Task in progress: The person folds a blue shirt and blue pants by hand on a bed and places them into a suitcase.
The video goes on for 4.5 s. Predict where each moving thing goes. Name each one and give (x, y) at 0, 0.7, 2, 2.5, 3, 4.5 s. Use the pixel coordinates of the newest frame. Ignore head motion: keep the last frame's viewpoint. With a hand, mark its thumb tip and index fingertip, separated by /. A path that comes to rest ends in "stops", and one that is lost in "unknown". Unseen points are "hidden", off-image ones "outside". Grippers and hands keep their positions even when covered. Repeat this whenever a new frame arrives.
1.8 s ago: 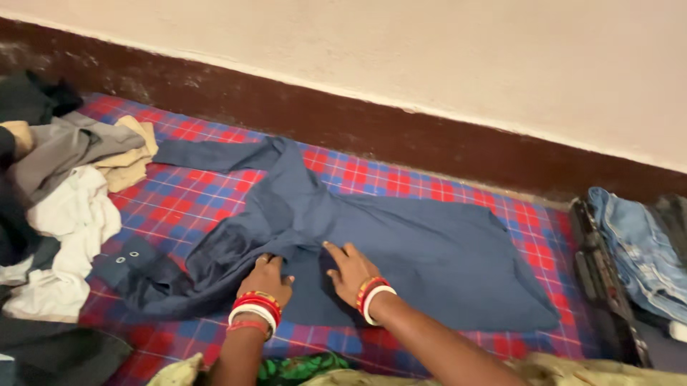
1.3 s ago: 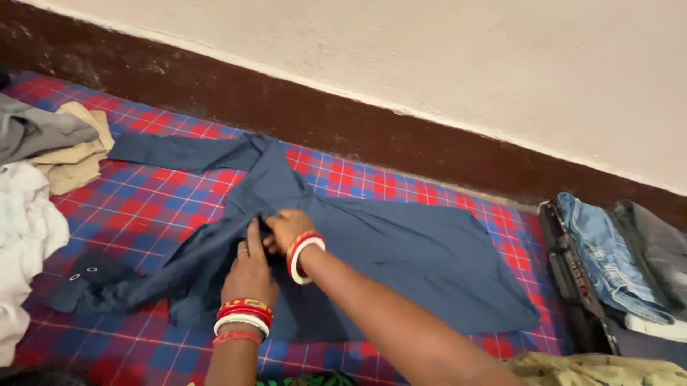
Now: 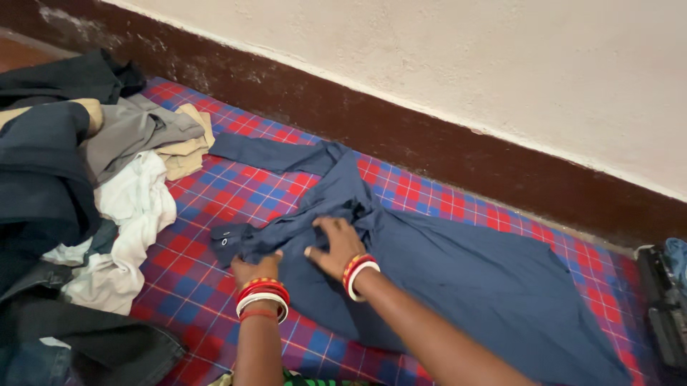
dark blue long-sleeved shirt: (392, 268) (397, 279) (362, 271) (361, 266) (375, 277) (387, 271)
left hand: (280, 249)/(242, 249) (330, 291)/(322, 265) (321, 289)/(303, 242) (319, 276)/(302, 239) (336, 285)/(337, 249) (390, 315)/(382, 266)
right hand: (313, 247)/(321, 221) (319, 244)/(317, 220) (468, 238)/(471, 219) (544, 296)/(530, 263) (551, 278)/(543, 265) (491, 316)/(491, 288)

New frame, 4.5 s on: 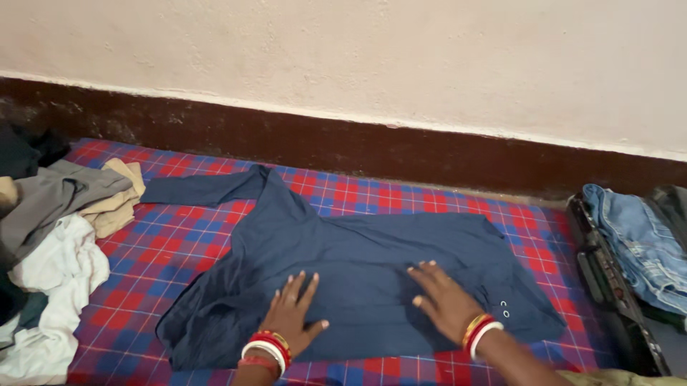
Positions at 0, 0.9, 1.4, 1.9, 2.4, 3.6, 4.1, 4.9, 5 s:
dark blue long-sleeved shirt: (338, 284) (338, 284) (347, 283) (333, 284) (332, 305) (377, 293) (377, 293) (351, 290) (341, 280)
left hand: (326, 320)/(312, 275) (336, 257)/(322, 232) (328, 255)/(329, 220) (300, 253)/(301, 246) (299, 325)/(301, 318) (390, 303)/(373, 271) (385, 304)/(365, 271) (313, 269)/(305, 271) (303, 254)/(296, 256)
right hand: (419, 297)/(416, 271) (410, 247)/(424, 218) (445, 250)/(441, 215) (466, 234)/(469, 224) (519, 260)/(523, 253) (423, 296)/(435, 268) (442, 286)/(457, 261) (457, 259)/(458, 254) (447, 241)/(447, 235)

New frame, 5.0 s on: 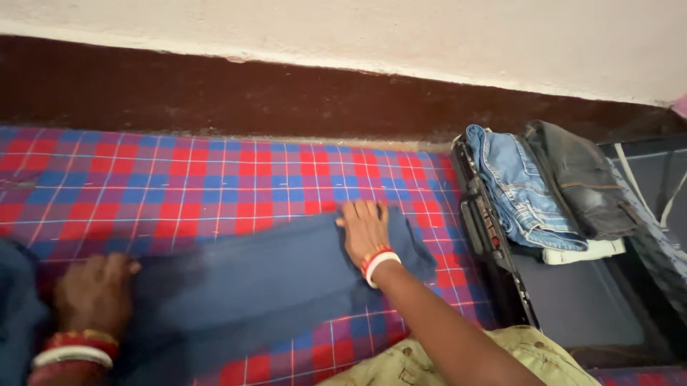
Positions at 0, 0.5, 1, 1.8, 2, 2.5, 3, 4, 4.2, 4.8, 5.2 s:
dark blue long-sleeved shirt: (188, 300) (189, 276) (189, 276) (189, 276) (189, 276) (177, 293) (149, 304) (134, 306) stops
left hand: (135, 263)/(125, 267) (253, 232)/(231, 201) (254, 238)/(227, 207) (249, 243)/(239, 211) (199, 266)/(182, 229) outside outside (76, 300)/(50, 263) (67, 303)/(29, 267) (64, 308)/(14, 269) (57, 311)/(24, 276)
right hand: (341, 217)/(341, 207) (257, 234)/(257, 202) (361, 200)/(371, 178) (247, 242)/(257, 211) (248, 241)/(260, 210) (243, 249)/(255, 215) (246, 249)/(255, 216) (45, 310)/(57, 266) (112, 291)/(125, 248) (220, 256)/(230, 223) (259, 251)/(267, 219)

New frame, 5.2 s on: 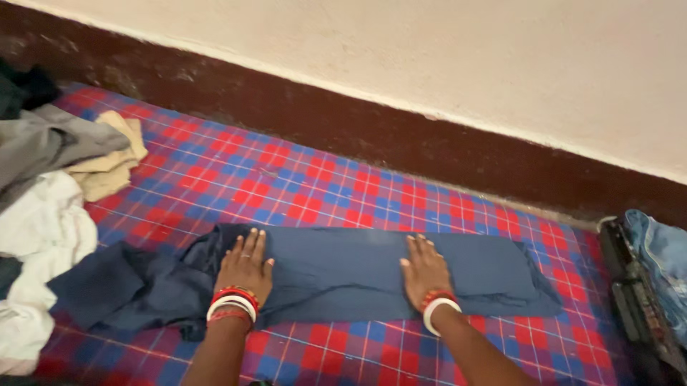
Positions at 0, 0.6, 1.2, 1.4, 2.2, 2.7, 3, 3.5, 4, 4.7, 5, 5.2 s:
dark blue long-sleeved shirt: (322, 276) (343, 279) (354, 279) (366, 281) (347, 286) (358, 276) (363, 273) (358, 278) (348, 282) stops
left hand: (271, 260)/(260, 231) (234, 262)/(220, 244) (165, 279)/(117, 309) (190, 246)/(171, 226) (281, 267)/(288, 250) (255, 249)/(258, 263) (275, 251)/(262, 259) (259, 259)/(260, 265) (252, 257)/(252, 262) (314, 291)/(313, 283) (308, 288)/(307, 285) (311, 293)/(307, 289)
right hand: (404, 260)/(412, 237) (259, 316)/(253, 281) (256, 339)/(247, 337) (237, 298)/(242, 274) (326, 156)/(333, 162) (406, 173)/(422, 180) (418, 246)/(414, 234) (380, 229)/(395, 230) (389, 211)/(384, 197) (464, 240)/(462, 230) (492, 257)/(482, 248) (500, 236)/(489, 227)

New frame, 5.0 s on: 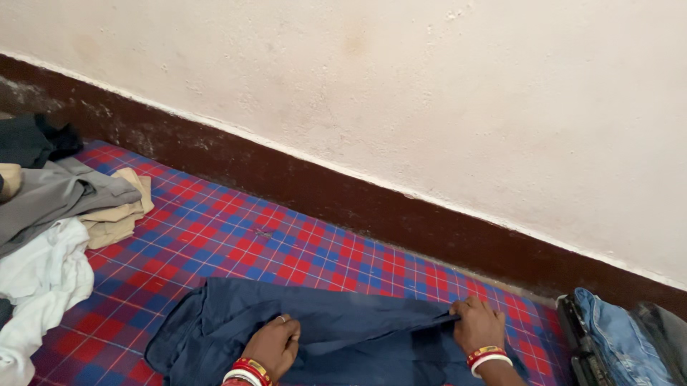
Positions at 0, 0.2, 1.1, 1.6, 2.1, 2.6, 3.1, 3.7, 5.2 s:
dark blue long-sleeved shirt: (333, 335) (330, 336) (313, 330) (313, 330) (313, 330) (313, 330) (313, 330) (311, 331) (302, 323)
left hand: (292, 341)/(291, 338) (295, 346)/(291, 342) (296, 336)/(283, 302) (266, 322)/(232, 290) (358, 359)/(345, 320) (335, 355)/(313, 341) (379, 345)/(369, 313) (386, 334)/(377, 301) (347, 328)/(342, 313)
right hand: (463, 320)/(453, 311) (469, 300)/(460, 291) (352, 331)/(362, 304) (407, 329)/(419, 308) (411, 329)/(420, 309) (413, 331)/(419, 310) (421, 322)/(444, 309) (462, 320)/(506, 321) (389, 328)/(393, 301)

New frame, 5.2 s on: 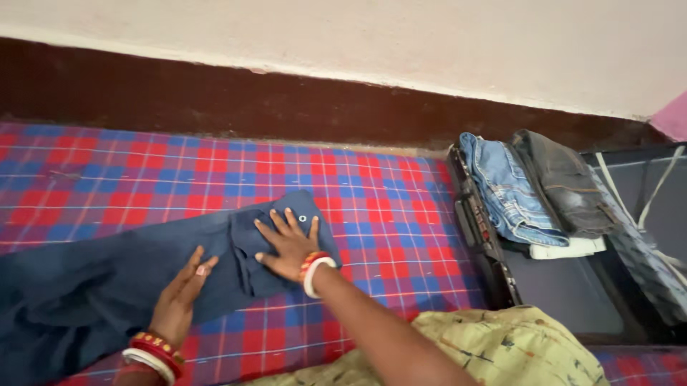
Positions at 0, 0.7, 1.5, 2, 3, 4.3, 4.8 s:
dark blue long-sleeved shirt: (161, 273) (137, 294) (80, 309) (55, 315) (171, 281) (218, 277) (210, 297)
left hand: (203, 267)/(203, 248) (163, 244)/(183, 245) (109, 277)/(72, 251) (149, 281)/(111, 246) (108, 285)/(62, 300) (171, 269)/(126, 269) (167, 261)/(125, 242)
right hand: (260, 248)/(261, 216) (266, 230)/(285, 216) (164, 250)/(169, 229) (157, 275)/(165, 237) (222, 209)/(235, 172) (272, 236)/(286, 229) (251, 243)/(249, 221)

